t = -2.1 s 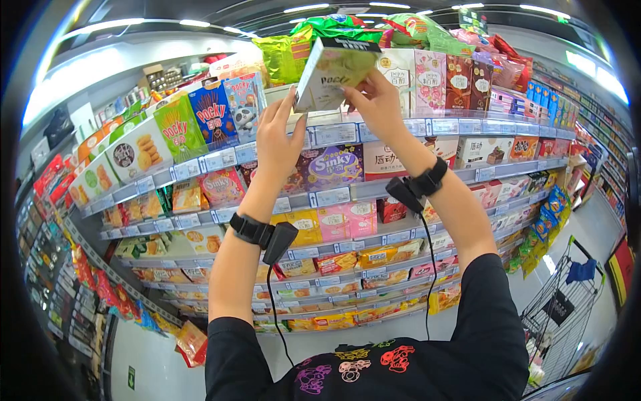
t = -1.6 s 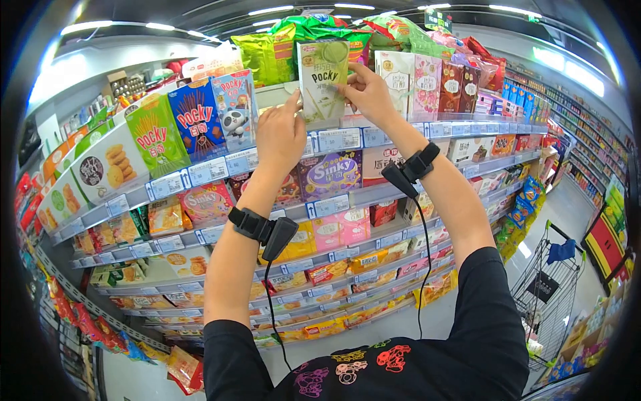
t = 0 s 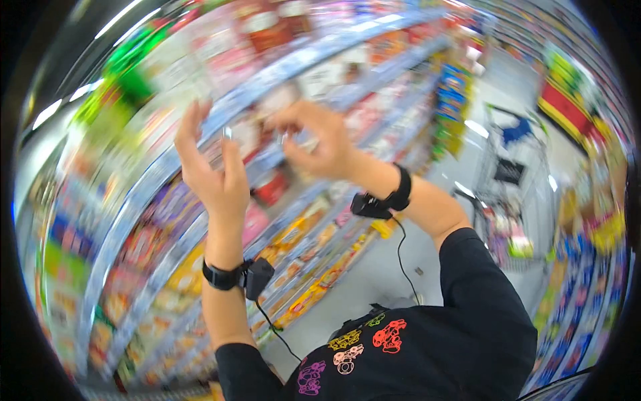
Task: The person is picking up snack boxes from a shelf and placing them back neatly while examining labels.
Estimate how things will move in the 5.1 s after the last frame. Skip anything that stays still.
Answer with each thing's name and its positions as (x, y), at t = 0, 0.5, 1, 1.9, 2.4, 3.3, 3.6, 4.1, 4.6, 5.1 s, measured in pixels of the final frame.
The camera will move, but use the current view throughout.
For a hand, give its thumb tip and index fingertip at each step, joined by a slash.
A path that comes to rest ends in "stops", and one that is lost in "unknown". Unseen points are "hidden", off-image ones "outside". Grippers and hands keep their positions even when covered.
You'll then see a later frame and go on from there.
pink floral Pejoy box: hidden (508, 226) (508, 226) (511, 222) (551, 192) (520, 141) (448, 155) (380, 148) (350, 67) (239, 21)
left hand: (224, 136)/(197, 104) (493, 191)/(496, 186) (518, 219)/(519, 214) (509, 230)/(507, 228) (549, 193)/(551, 180) (536, 179)/(516, 149) (462, 196)/(447, 171) (362, 192)/(355, 177) (350, 122)/(323, 106) (256, 88)/(218, 64)
right hand: (284, 138)/(277, 124) (502, 216)/(504, 211) (527, 231)/(528, 231) (520, 218)/(510, 222) (550, 187)/(549, 188) (540, 143)/(511, 133) (459, 161)/(439, 149) (396, 160)/(390, 136) (363, 83)/(357, 56) (262, 39)/(264, 2)

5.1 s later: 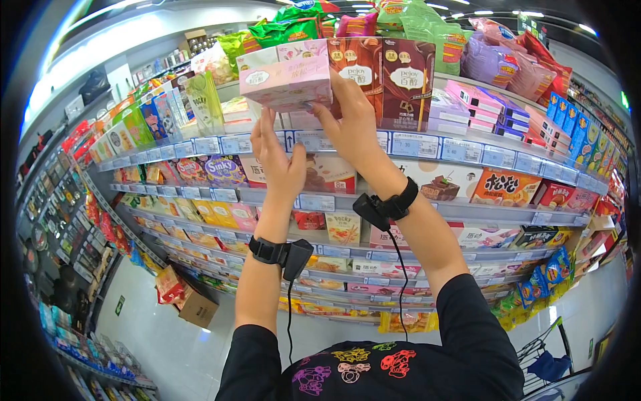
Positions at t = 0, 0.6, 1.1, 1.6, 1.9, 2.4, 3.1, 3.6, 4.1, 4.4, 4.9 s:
pink floral Pejoy box: (286, 78) (296, 79) (304, 83) stops
left hand: (294, 147)/(263, 109) (309, 135)/(273, 102) (308, 132)/(278, 100) (313, 131)/(282, 97) (334, 154)/(287, 124) (531, 376)/(550, 365) outside outside outside outside outside
right hand: (314, 105)/(324, 64) (317, 98)/(332, 78) (321, 97)/(333, 88) (321, 96)/(335, 74) outside unknown

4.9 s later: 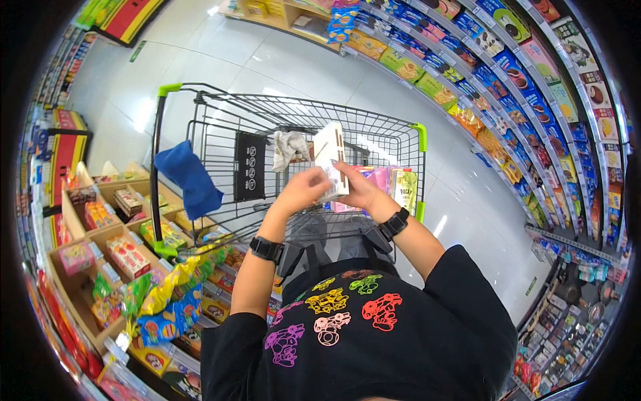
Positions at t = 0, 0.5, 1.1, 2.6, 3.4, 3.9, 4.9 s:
white Pejoy box: (330, 159) (393, 274) outside hidden hidden hidden hidden
left hand: (327, 185)/(324, 186) (393, 301)/(400, 284) outside outside outside unknown
right hand: (335, 162)/(322, 166) (424, 261)/(373, 273) outside unknown

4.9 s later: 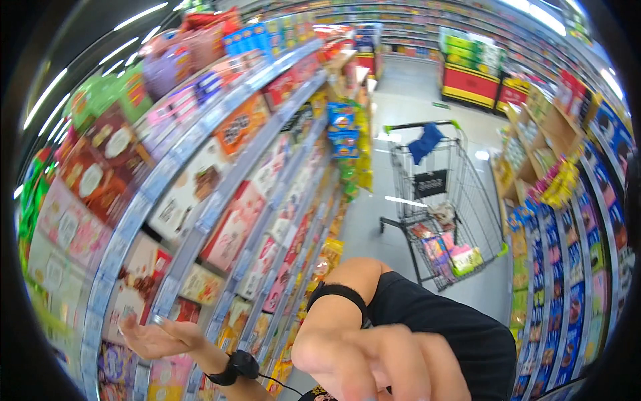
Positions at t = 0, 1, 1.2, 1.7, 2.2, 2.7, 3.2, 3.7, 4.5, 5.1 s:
pink Pretz box: (436, 250) (436, 250) (436, 250) (436, 250) (438, 248) (438, 245) (458, 207) (479, 187) (231, 358) outside
left hand: (156, 320)/(124, 332) (466, 136)/(459, 116) (470, 146)/(469, 131) (431, 230)/(425, 233) (433, 244)/(428, 244) (437, 240)/(434, 239) (460, 195)/(460, 199) (476, 179)/(478, 177) (220, 373)/(221, 359) outside
right hand: outside (546, 170)/(553, 161) (514, 146)/(511, 142) (440, 234)/(438, 242) (442, 239)/(439, 243) (441, 238)/(436, 242) (465, 208)/(458, 211) (490, 193)/(487, 190) (236, 361)/(222, 351) outside/(136, 398)

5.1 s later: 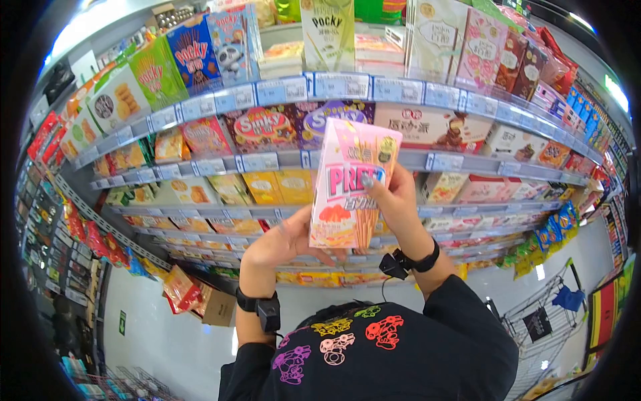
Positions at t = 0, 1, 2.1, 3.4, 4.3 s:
pink Pretz box: (353, 184) (408, 13) (392, 28) stops
left hand: (282, 218)/(339, 213) (350, 46)/(351, 8) (357, 56)/(353, 25) (333, 67)/(325, 53) (273, 24)/outside
right hand: (361, 185)/(358, 164) (408, 20)/(431, 8) (382, 34)/outside (314, 11)/outside (320, 9)/outside

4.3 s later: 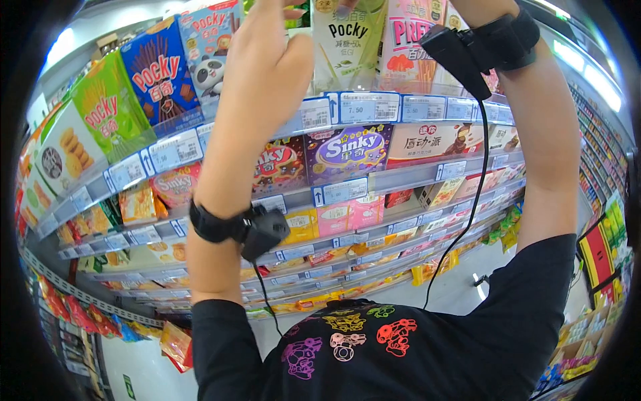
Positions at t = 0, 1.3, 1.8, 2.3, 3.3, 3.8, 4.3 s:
pale green Pocky box: (349, 40) (362, 31) (359, 29) (354, 33) (351, 35) (353, 36) (356, 35)
left hand: (306, 25)/outside (316, 33)/(311, 34) (308, 41)/(303, 40) (312, 38)/(306, 37) (264, 18)/(253, 12) (259, 19)/(252, 9) outside
right hand: (355, 12)/outside outside outside outside (354, 7)/outside (357, 9)/outside outside

